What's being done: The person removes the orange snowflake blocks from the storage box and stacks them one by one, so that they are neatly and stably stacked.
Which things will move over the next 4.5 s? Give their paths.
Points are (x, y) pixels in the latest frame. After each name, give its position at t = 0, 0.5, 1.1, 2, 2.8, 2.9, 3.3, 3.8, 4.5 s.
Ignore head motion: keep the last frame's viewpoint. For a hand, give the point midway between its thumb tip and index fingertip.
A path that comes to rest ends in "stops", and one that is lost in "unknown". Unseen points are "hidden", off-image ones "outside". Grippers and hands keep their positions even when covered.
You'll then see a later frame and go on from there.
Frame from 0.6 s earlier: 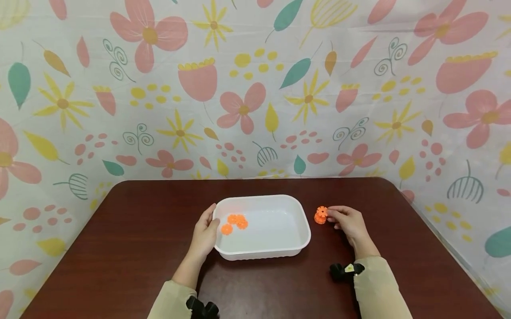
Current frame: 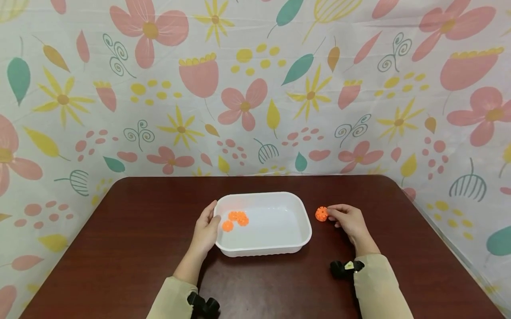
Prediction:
right hand: (336, 209) (337, 210) (338, 208) (330, 198) (306, 193) (303, 193) (286, 196) (269, 201) (249, 209)

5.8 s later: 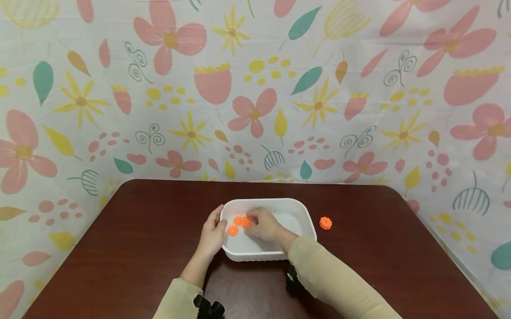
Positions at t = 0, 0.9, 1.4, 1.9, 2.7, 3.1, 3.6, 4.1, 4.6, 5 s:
orange snowflake block: (245, 221) (245, 224) (248, 222) (251, 217) (266, 211) (275, 208) (284, 205) (295, 204) (310, 204) (321, 207)
right hand: (253, 223) (255, 226) (260, 221) (260, 216) (278, 209) (286, 206) (296, 203) (307, 202) (322, 203) (333, 206)

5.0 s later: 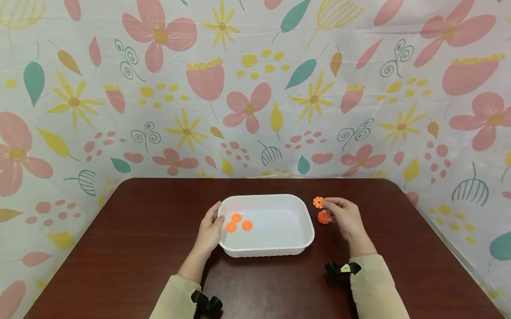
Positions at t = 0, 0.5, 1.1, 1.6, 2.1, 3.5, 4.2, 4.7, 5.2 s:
orange snowflake block: (319, 202) (324, 207) (324, 213) stops
right hand: (330, 201) (335, 205) (337, 210) (338, 210) (338, 211) (326, 200) (290, 199) (266, 207) (254, 212)

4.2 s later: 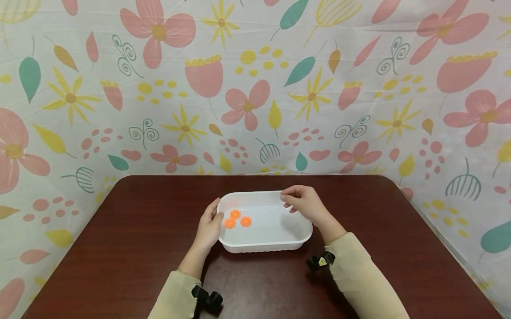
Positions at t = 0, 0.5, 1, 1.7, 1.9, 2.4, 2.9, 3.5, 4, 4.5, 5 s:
orange snowflake block: (246, 222) (246, 222) (246, 222) (246, 222) (246, 221) (247, 220) (247, 220) (248, 215) (257, 209) (268, 203) (278, 199)
right hand: (289, 196) (264, 203) (253, 209) (254, 220) (254, 221) (257, 220) (258, 218) (259, 213) (267, 207) (278, 201) (288, 197)

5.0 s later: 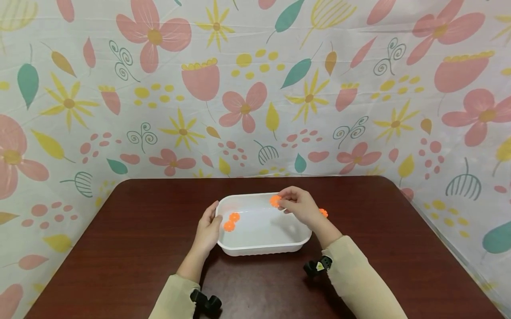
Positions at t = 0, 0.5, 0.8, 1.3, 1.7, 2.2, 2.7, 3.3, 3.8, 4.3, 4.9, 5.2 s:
orange snowflake block: (276, 201) (289, 196) (296, 196) (305, 197) (313, 197) (319, 201) (323, 207) (321, 210) stops
right hand: (287, 199) (299, 194) (307, 194) (316, 194) (325, 194) (331, 199) (334, 204) (335, 208) (335, 209) (337, 204) (318, 197) (303, 195)

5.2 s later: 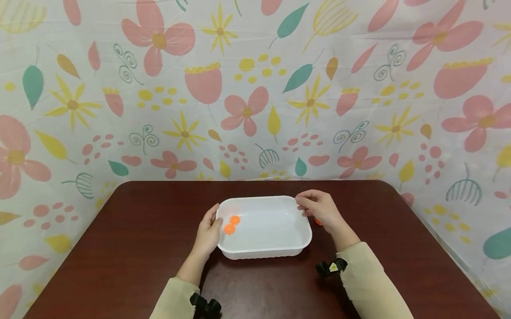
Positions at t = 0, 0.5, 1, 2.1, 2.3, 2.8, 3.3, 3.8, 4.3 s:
right hand: (304, 198) (276, 200) (250, 208) (239, 221) (238, 226) (239, 229) (243, 227) (241, 222) (244, 219)

